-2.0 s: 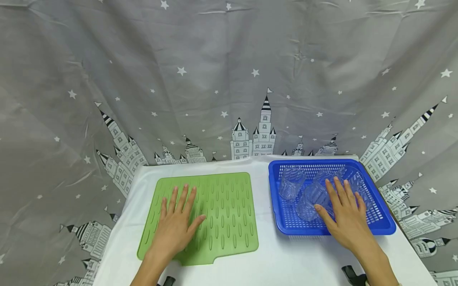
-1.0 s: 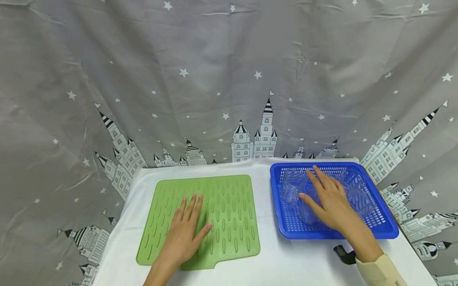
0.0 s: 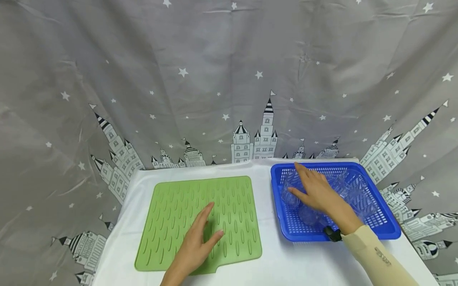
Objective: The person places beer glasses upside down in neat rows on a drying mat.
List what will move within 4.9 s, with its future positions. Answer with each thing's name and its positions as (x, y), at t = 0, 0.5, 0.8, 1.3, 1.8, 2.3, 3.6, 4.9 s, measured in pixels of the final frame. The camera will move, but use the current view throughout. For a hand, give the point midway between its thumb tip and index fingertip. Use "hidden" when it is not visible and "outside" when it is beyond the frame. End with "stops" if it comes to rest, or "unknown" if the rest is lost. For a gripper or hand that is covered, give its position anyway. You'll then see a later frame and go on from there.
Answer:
clear glass beer mug: (293, 189) (293, 189) (293, 189) (292, 189) (291, 189) (291, 189) (259, 208) (244, 220)
left hand: (210, 215) (213, 217) (214, 218) (215, 217) (222, 213) (230, 214) (240, 220) (236, 227)
right hand: (283, 175) (284, 176) (284, 177) (281, 179) (282, 178) (280, 179) (246, 201) (230, 214)

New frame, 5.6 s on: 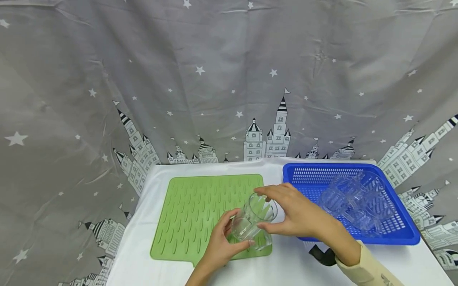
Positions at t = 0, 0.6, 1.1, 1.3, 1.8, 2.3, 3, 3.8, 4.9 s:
clear glass beer mug: (253, 218) (251, 221) (250, 217) (246, 219) (233, 228) (233, 228) (217, 216) (205, 199) (184, 179)
left hand: (240, 224) (231, 225) (226, 219) (227, 216) (226, 216) (227, 217) (211, 207) (198, 188) (174, 169)
right hand: (249, 208) (257, 208) (259, 209) (261, 209) (264, 207) (267, 206) (281, 203) (306, 197) (312, 199)

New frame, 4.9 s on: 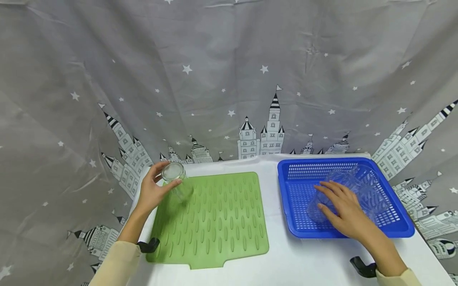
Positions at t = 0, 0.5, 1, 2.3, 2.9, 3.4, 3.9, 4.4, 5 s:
clear glass beer mug: (321, 205) (321, 205) (321, 205) (327, 208) (325, 207) (322, 205) (316, 200) (314, 194) (305, 191)
left hand: (166, 171) (166, 171) (164, 169) (159, 170) (156, 177) (158, 189) (169, 199) (172, 203) (187, 208)
right hand: (307, 196) (308, 196) (307, 195) (311, 198) (312, 196) (311, 194) (306, 190) (304, 185) (295, 178)

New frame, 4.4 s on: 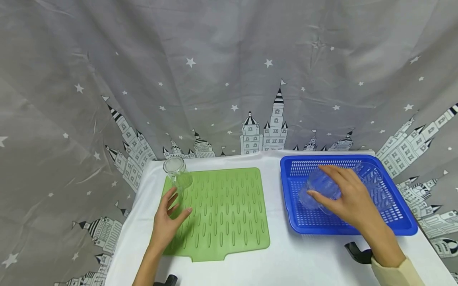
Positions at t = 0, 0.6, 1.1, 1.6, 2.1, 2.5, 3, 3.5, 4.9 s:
clear glass beer mug: (316, 190) (310, 185) (294, 185) (275, 187) (259, 195) (249, 203) (245, 205) stops
left hand: (175, 197) (189, 203) (200, 205) (215, 206) (233, 207) (238, 208) (238, 210) (237, 211) (226, 209)
right hand: (306, 182) (298, 175) (281, 176) (259, 180) (244, 189) (234, 195) (229, 199) (230, 197) (247, 188)

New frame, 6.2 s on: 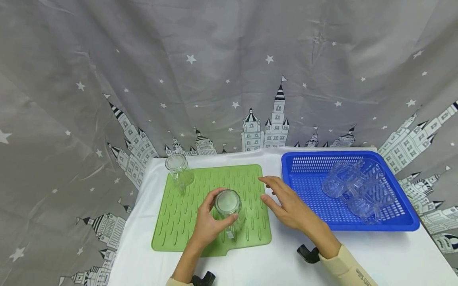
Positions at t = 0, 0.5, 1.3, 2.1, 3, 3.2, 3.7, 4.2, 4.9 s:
clear glass beer mug: (229, 211) (226, 203) (216, 188) (214, 175) (215, 169) stops
left hand: (224, 201) (221, 196) (209, 180) (206, 165) (207, 160) (207, 160) (204, 158) (201, 160) (190, 185)
right hand: (252, 187) (268, 183) (304, 177) (325, 172) (326, 174) (325, 175) (327, 173) stops

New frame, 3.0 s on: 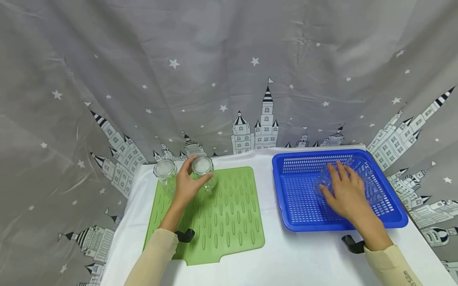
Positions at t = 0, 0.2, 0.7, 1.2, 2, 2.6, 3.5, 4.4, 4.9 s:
left hand: (196, 165) (197, 165) (194, 162) (190, 165) (179, 191) (160, 213) (164, 220) unknown

